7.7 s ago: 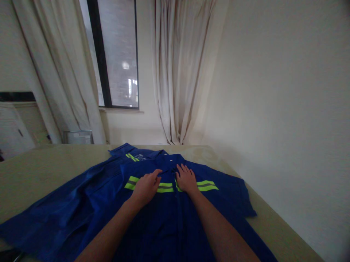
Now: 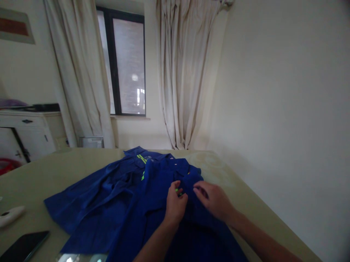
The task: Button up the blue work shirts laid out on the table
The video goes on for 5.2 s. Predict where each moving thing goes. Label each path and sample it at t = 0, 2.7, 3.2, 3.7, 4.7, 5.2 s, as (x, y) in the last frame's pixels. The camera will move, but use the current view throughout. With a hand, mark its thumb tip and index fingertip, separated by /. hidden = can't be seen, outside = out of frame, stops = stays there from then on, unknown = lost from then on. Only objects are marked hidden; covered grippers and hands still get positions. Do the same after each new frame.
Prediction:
blue work shirt with wide reflective stripes: (172, 217) (176, 232) (180, 225) (187, 211) (197, 194) (195, 177)
blue work shirt with thin stripes and chest logos: (104, 200) (104, 200) (104, 200) (104, 200) (127, 209) (143, 216)

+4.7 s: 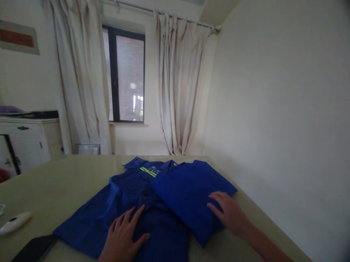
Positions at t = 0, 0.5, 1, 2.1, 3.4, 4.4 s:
blue work shirt with wide reflective stripes: (194, 195) (193, 180) (194, 183) (207, 171) (214, 174) (214, 174)
blue work shirt with thin stripes and chest logos: (131, 211) (146, 218) hidden (159, 210) (139, 220) (144, 208)
left hand: (144, 229)/(144, 206) (132, 249)/(138, 251) unknown
right hand: (213, 205)/(208, 197) (204, 197)/(198, 194) (195, 206)/(187, 193) (212, 180)/(202, 176) unknown

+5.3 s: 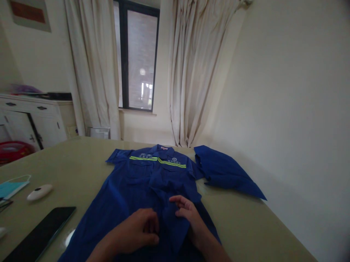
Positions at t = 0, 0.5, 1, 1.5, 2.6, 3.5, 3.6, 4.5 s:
left hand: (153, 237)/(157, 230) (156, 231)/(162, 233) (169, 231)/(175, 232) (163, 214)/(168, 210) (164, 214)/(167, 211) (160, 215)/(165, 211) (161, 215)/(164, 213) (165, 210)/(165, 207)
right hand: (176, 214)/(170, 200) (172, 205)/(175, 197) (172, 202)/(176, 201) (164, 212)/(168, 200) (170, 211)/(169, 214) (167, 216)/(162, 210) (167, 212)/(163, 212) (167, 212)/(164, 211)

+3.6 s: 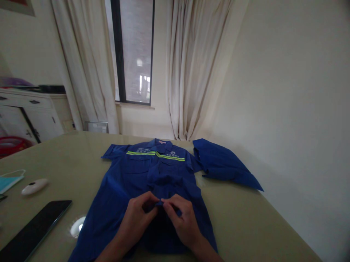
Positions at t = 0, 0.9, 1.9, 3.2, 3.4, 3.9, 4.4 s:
blue work shirt with thin stripes and chest logos: (152, 191) (153, 192) (151, 191) (149, 206) (149, 202) (152, 192) (151, 194)
left hand: (157, 207)/(161, 205) (162, 203)/(162, 200) (160, 212)/(160, 207) (125, 241)/(132, 239) (145, 215)/(158, 203) (157, 197)/(159, 198) (150, 217)/(155, 215)
right hand: (164, 205)/(160, 205) (163, 205)/(161, 204) (160, 206)/(162, 210) (189, 252)/(185, 240) (152, 219)/(156, 198) (166, 210)/(160, 200) (166, 203)/(168, 196)

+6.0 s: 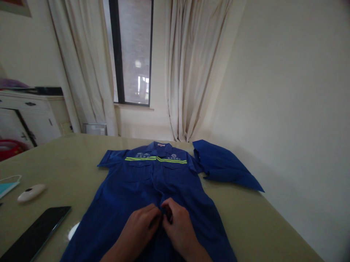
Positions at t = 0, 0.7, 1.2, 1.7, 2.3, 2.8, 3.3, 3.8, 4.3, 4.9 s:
left hand: (157, 218)/(161, 222) (159, 210)/(161, 213) (159, 208)/(161, 208) (160, 208)/(161, 210) (157, 210)/(160, 212) (160, 204)/(159, 213) (160, 210)/(158, 209) (158, 210)/(157, 210) (161, 209)/(156, 211) (159, 207)/(152, 210)
right hand: (168, 219)/(160, 210) (165, 205)/(161, 205) (162, 207)/(162, 206) (162, 204)/(161, 209) (161, 209)/(160, 212) (161, 211)/(159, 214) (161, 210)/(160, 209) (160, 210)/(161, 210) stops

